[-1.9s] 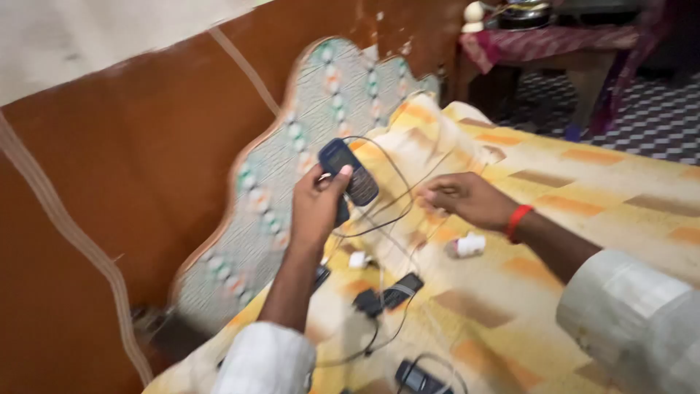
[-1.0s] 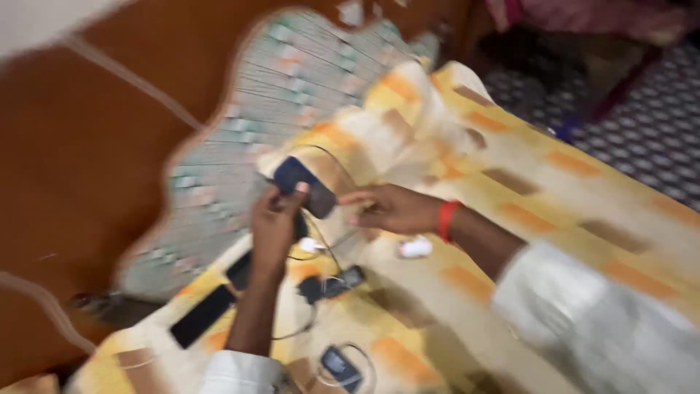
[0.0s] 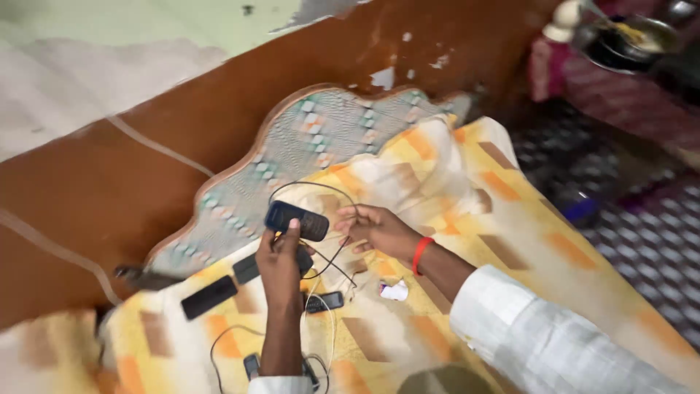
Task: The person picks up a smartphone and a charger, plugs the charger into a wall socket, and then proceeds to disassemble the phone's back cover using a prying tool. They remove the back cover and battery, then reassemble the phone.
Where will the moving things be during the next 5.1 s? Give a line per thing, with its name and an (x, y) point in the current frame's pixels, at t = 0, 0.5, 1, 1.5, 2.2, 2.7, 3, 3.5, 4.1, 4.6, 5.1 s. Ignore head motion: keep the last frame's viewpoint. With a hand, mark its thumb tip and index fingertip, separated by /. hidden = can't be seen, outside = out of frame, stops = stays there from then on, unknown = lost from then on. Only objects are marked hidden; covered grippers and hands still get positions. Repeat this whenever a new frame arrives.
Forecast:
blue keypad phone: (297, 221) (302, 216) (342, 191) (355, 189) (525, 18) outside outside (509, 38) (499, 74) (597, 159) (669, 203)
black charger with cable: (303, 260) (323, 255) (358, 232) (370, 225) (517, 65) (519, 26) (521, 27) (505, 72) (502, 109) (615, 190) (692, 238)
left hand: (294, 225)/(296, 223) (302, 220)/(299, 217) (341, 194)/(342, 194) (353, 187)/(347, 187) (527, 10)/(515, 19) outside outside (514, 31)/(499, 36) (504, 69)/(489, 82) (607, 150)/(582, 162) (684, 199)/(656, 212)
right hand: (348, 228)/(338, 216) (386, 205)/(376, 219) (383, 188)/(364, 206) (422, 133)/(408, 144) (619, 39)/(604, 46) (674, 47)/(658, 59) (663, 56)/(652, 72) (616, 65)/(595, 80) (582, 59)/(562, 75) (587, 128)/(565, 128) (617, 140)/(591, 142)

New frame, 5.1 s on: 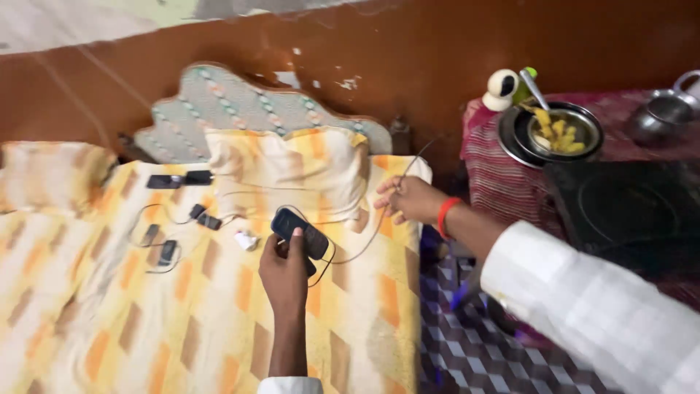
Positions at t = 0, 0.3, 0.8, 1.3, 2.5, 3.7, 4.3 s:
blue keypad phone: (300, 233) (289, 262) (387, 307) outside hidden hidden hidden
black charger with cable: (308, 267) (298, 298) (379, 355) outside hidden hidden hidden
left hand: (298, 231)/(299, 238) (284, 260)/(285, 263) (384, 302)/(381, 298) outside unknown
right hand: (385, 196)/(379, 192) (392, 244)/(381, 226) (553, 350)/(530, 332) unknown

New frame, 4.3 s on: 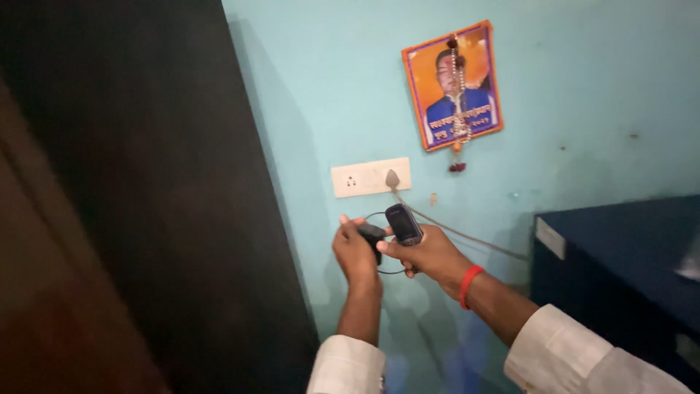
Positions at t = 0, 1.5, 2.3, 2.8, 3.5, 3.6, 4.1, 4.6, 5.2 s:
blue keypad phone: (404, 225) (384, 218) (376, 224) (376, 224) (375, 229) (376, 231) (370, 235) (370, 242) (368, 247)
black charger with cable: (371, 238) (346, 246) (348, 241) (346, 240) (349, 244) (351, 245) (353, 245) (353, 251) (348, 256)
left hand: (341, 217)/(364, 223) (333, 251)/(336, 237) (335, 250)/(341, 236) (333, 250)/(337, 237) (337, 252)/(340, 240) (338, 253)/(341, 242) (341, 251)/(341, 236) (342, 248)/(340, 241) (341, 250)/(333, 245)
right hand: (380, 245)/(384, 240) (370, 227)/(373, 225) (361, 235)/(367, 234) (358, 234)/(364, 237) (359, 238)/(365, 241) (359, 240)/(366, 243) (353, 249)/(362, 245) (352, 252)/(357, 245) (350, 257)/(358, 251)

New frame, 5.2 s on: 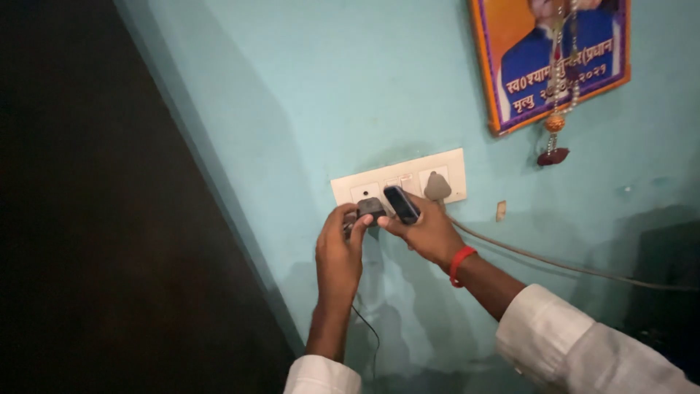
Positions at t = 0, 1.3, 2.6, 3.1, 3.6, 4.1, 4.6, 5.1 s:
blue keypad phone: (401, 205) (408, 245) (451, 222) (455, 251) (463, 252) (458, 262) (452, 269) (463, 265)
black charger with cable: (370, 211) (403, 154) stops
left hand: (368, 216)/(354, 207) (358, 224)/(371, 225) (414, 210)/(439, 221) (413, 219)/(413, 210) (414, 246)/(417, 236) (431, 280)/(434, 270) (412, 226)/(421, 221) (410, 253)/(417, 244)
right hand: (379, 221)/(386, 209) (395, 245)/(394, 252) (436, 232)/(427, 226) (443, 245)/(441, 243) (461, 232)/(450, 232) (456, 243)/(443, 246) (444, 252)/(432, 257) (463, 247)/(450, 256)

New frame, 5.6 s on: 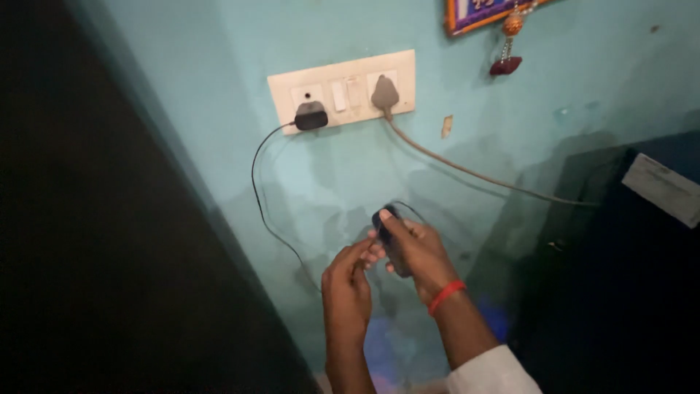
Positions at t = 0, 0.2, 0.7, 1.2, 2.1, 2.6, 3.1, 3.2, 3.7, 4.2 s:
blue keypad phone: (392, 239) (398, 235) (381, 246) (374, 260) (316, 261) (311, 261) (307, 260) (307, 261) (335, 260) (350, 263)
left hand: (359, 262)/(371, 236) (356, 262)/(366, 249) (355, 252)/(370, 244) (372, 263)/(377, 253) (311, 264)/(317, 259) (330, 260)/(322, 253) (323, 251)/(319, 239) (323, 253)/(321, 239) (344, 259)/(344, 242) (358, 260)/(355, 242)
right hand: (386, 215)/(375, 232) (385, 219)/(378, 225) (374, 231)/(366, 236) (378, 226)/(373, 218) (406, 231)/(395, 219) (372, 255)/(361, 258) (370, 273)/(358, 271) (371, 273)/(362, 270) (374, 243)/(372, 239) (360, 248)/(346, 240)

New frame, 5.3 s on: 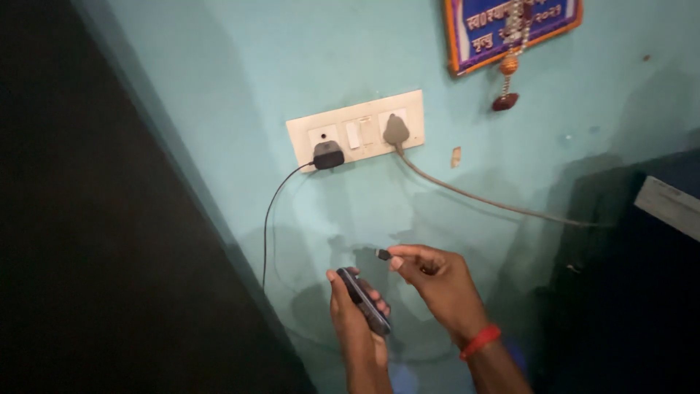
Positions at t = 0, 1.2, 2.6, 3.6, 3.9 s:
left hand: (327, 277)/(356, 275) (352, 266)/(383, 276) stops
right hand: (396, 267)/(392, 260) (389, 286)/(384, 285) (389, 284)/(384, 280) (393, 285)/(385, 284) (386, 283)/(384, 285)

